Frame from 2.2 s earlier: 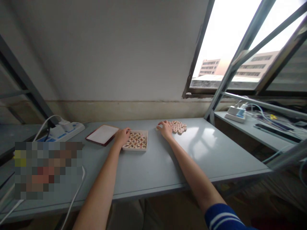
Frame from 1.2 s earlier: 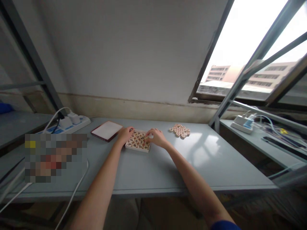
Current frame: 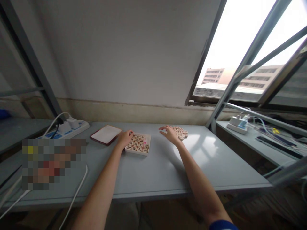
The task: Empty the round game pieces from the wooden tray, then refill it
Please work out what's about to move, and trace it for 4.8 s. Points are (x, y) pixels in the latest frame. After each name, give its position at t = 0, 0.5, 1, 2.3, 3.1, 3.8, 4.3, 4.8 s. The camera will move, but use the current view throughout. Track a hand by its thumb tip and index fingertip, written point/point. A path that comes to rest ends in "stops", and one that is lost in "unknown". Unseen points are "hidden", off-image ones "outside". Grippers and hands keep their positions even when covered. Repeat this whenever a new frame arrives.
round wooden game piece: (145, 150) (145, 148) (175, 132) hidden hidden hidden hidden hidden
right hand: (159, 132)/(159, 130) (145, 148)/(147, 143) (171, 135)/(174, 130) (165, 138)/(165, 136) (146, 150)/(145, 148) (147, 138)/(147, 136) (171, 135)/(171, 133) (146, 146)/(141, 141)

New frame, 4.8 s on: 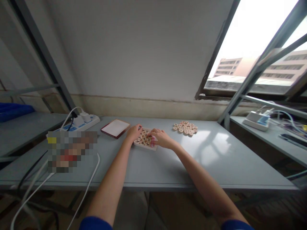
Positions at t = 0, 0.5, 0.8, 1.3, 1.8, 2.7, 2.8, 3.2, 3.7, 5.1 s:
shallow square wooden tray: (146, 139) (146, 139) (146, 138) (146, 139) (146, 139) (146, 139) (147, 139) (146, 139) (147, 139) (152, 148)
round wooden game piece: hidden (154, 136) (166, 129) hidden hidden hidden hidden hidden hidden hidden
round wooden game piece: hidden hidden hidden hidden hidden (144, 142) (146, 142) (158, 134) (178, 130) hidden
left hand: (142, 128)/(141, 127) (142, 128)/(141, 128) (142, 128)/(141, 128) (142, 128)/(141, 128) (142, 128)/(141, 128) (141, 128)/(141, 128) (142, 128)/(141, 128) (142, 128)/(141, 128) (142, 128)/(141, 128) (149, 134)/(147, 135)
right hand: (153, 141)/(148, 136) (152, 138)/(154, 135) (166, 131)/(167, 129) (155, 138)/(151, 135) (160, 135)/(159, 133) (150, 144)/(144, 143) (151, 145)/(145, 144) (159, 137)/(158, 133) (175, 129)/(175, 128) (173, 129)/(173, 126)

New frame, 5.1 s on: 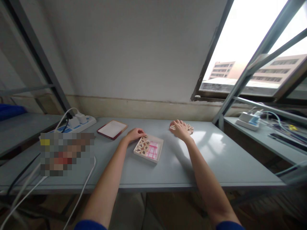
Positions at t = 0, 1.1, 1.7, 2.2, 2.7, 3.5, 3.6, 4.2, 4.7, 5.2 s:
round wooden game piece: hidden hidden hidden (153, 141) (175, 132) hidden hidden hidden hidden hidden
round wooden game piece: hidden hidden hidden hidden hidden hidden hidden (146, 152) (179, 139) hidden
right hand: (170, 130)/(170, 126) (174, 134)/(175, 131) (148, 149)/(144, 144) (155, 144)/(153, 140) (175, 133)/(174, 133) (148, 144)/(145, 138) (146, 146)/(144, 141) (149, 154)/(146, 150) (180, 140)/(178, 135) (168, 139)/(165, 135)

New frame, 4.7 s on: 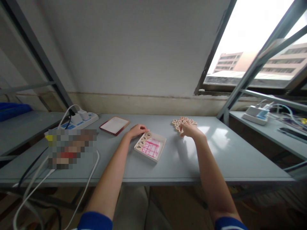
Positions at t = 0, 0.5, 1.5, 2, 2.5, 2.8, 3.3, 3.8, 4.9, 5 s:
round wooden game piece: hidden hidden (142, 142) (144, 143) (147, 143) (157, 130) hidden hidden hidden hidden
round wooden game piece: hidden hidden (147, 138) (147, 138) (147, 138) (147, 138) (147, 138) (148, 139) (156, 129) (161, 129)
right hand: (182, 135)/(180, 131) (171, 135)/(168, 131) (175, 127)/(174, 124) (146, 147)/(142, 142) (150, 146)/(145, 144) (158, 134)/(155, 131) (169, 132)/(165, 128) (149, 142)/(146, 140) (156, 131)/(154, 128) (162, 130)/(160, 129)

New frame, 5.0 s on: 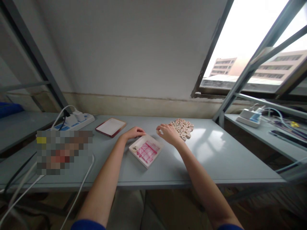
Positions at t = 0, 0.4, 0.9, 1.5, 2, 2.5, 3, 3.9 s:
shallow square wooden tray: (146, 151) (146, 151) (146, 151) (144, 151) (145, 150) (148, 142) (147, 136) (144, 132)
folded pink grid sheet: (147, 152) (147, 152) (147, 152) (147, 152) (147, 152) (147, 152) (148, 135) (160, 136)
round wooden game piece: (158, 131) (169, 128) hidden hidden hidden hidden hidden hidden
round wooden game piece: (134, 149) (134, 149) (134, 149) (153, 134) (169, 129) hidden hidden hidden
left hand: (146, 135)/(145, 136) (145, 135)/(146, 136) (145, 135)/(146, 136) (145, 135)/(145, 136) (145, 134)/(146, 136) (143, 129)/(143, 130) (139, 126)/(139, 126) (134, 126)/(134, 125)
right hand: (159, 132)/(158, 131) (171, 130)/(169, 131) (143, 148)/(137, 143) (155, 138)/(156, 134) (169, 130)/(168, 128) (166, 126)/(163, 125) (150, 138)/(150, 129) (165, 132)/(163, 127)

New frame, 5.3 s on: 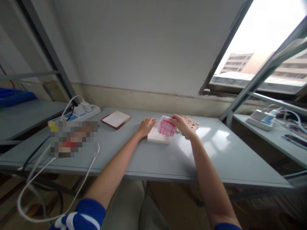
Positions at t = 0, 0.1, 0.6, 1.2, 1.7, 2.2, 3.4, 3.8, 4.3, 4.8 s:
folded pink grid sheet: (167, 127) (163, 131) (159, 134) (160, 132) (160, 132) (160, 133) (165, 136) stops
round wooden game piece: hidden hidden hidden hidden hidden hidden (181, 129) (178, 127) (169, 124) (157, 129)
left hand: (155, 121)/(156, 121) (157, 120)/(158, 122) (156, 127)/(155, 126) (153, 126)/(152, 125) (152, 125)/(152, 123) (152, 125)/(154, 125) (153, 123)/(155, 122) (151, 124)/(153, 125) (156, 126)/(156, 126) (157, 125)/(157, 127)
right hand: (171, 121)/(170, 121) (165, 123)/(163, 123) (163, 130)/(159, 126) (164, 129)/(158, 124) (162, 130)/(158, 123) (161, 130)/(160, 128) (181, 131)/(180, 127) (179, 131)/(177, 127) (168, 127)/(168, 124) (158, 131)/(159, 129)

